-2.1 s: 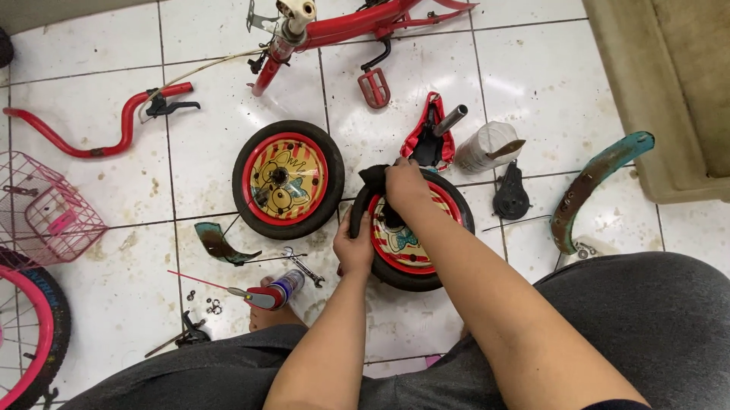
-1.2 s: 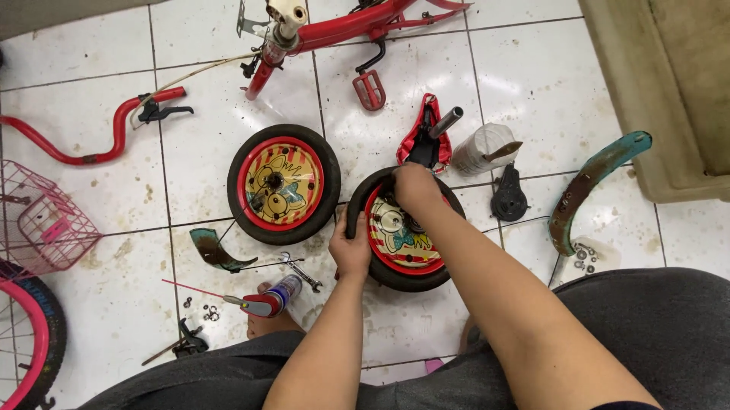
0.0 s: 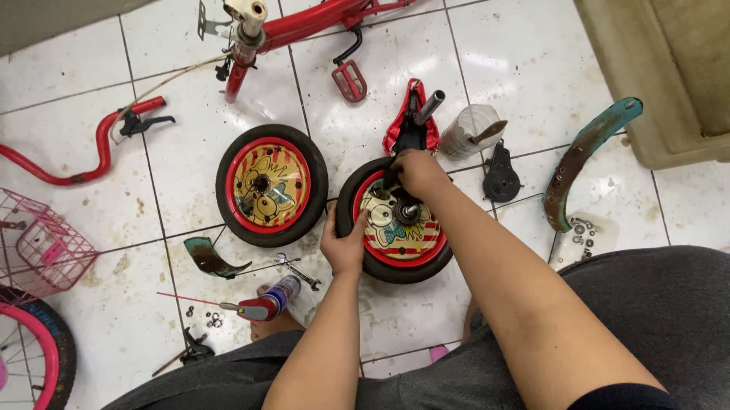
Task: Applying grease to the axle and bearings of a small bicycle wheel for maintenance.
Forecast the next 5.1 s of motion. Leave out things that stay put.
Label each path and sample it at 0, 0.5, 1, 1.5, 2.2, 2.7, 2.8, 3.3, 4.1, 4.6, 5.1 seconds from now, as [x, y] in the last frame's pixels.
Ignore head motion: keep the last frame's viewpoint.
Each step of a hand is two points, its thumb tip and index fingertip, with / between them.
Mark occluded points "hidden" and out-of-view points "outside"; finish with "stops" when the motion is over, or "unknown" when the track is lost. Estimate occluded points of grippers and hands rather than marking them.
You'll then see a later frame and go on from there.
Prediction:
black cleaning cloth: [395, 181] [433, 215] [426, 248] [441, 213] [436, 195] [426, 188] [431, 195] [433, 197] [427, 211] [413, 240] [374, 227]
left hand: [365, 207]/[337, 200] [362, 206]/[339, 198] [365, 209]/[342, 198] [371, 212]/[349, 198] [362, 210]/[339, 199] [356, 207]/[330, 200] [356, 206]/[330, 201] [367, 206]/[343, 192] [363, 205]/[339, 193] [359, 205]/[334, 197] [343, 206]/[330, 201]
right hand: [402, 171]/[395, 170] [441, 194]/[439, 193] [437, 235]/[440, 237] [464, 181]/[469, 179] [440, 208]/[442, 187] [438, 218]/[430, 195] [435, 229]/[436, 211] [440, 223]/[433, 199] [434, 220]/[436, 223] [415, 254]/[419, 256] [363, 256]/[353, 229]

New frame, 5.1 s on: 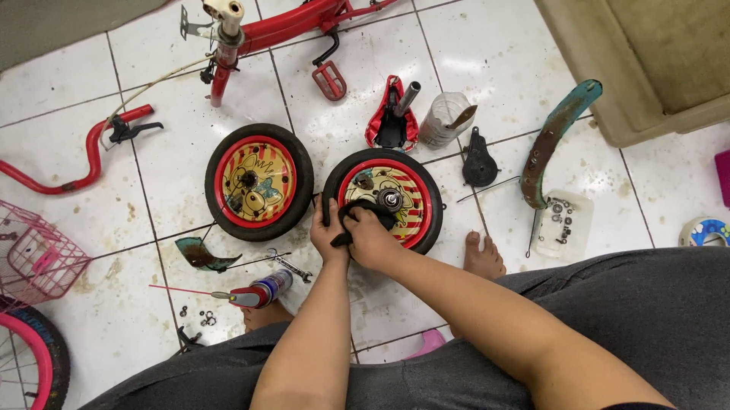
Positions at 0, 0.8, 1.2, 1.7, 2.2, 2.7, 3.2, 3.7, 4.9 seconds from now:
small wheel with red rim and cartoon cover: [382, 206] [381, 204] [382, 204] [383, 206] [379, 203] [381, 203] [383, 205] [378, 201] [362, 187]
black cleaning cloth: [363, 214] [355, 207] [382, 217] [409, 211] [403, 205] [358, 233] [370, 180] [379, 162] [429, 190]
left hand: [332, 196]/[319, 193] [328, 199]/[314, 196] [329, 201]/[316, 199] [334, 196]/[321, 193] [333, 196]/[318, 190] [336, 196]/[322, 186] [339, 197]/[326, 185] [333, 191]/[319, 186] [355, 180]/[340, 168]
right hand: [353, 242]/[343, 217] [355, 240]/[343, 209] [389, 253]/[373, 219] [404, 225]/[412, 208] [395, 220]/[407, 210] [362, 252]/[365, 243] [365, 221]/[361, 186] [381, 171]/[383, 157] [426, 175]/[431, 178]

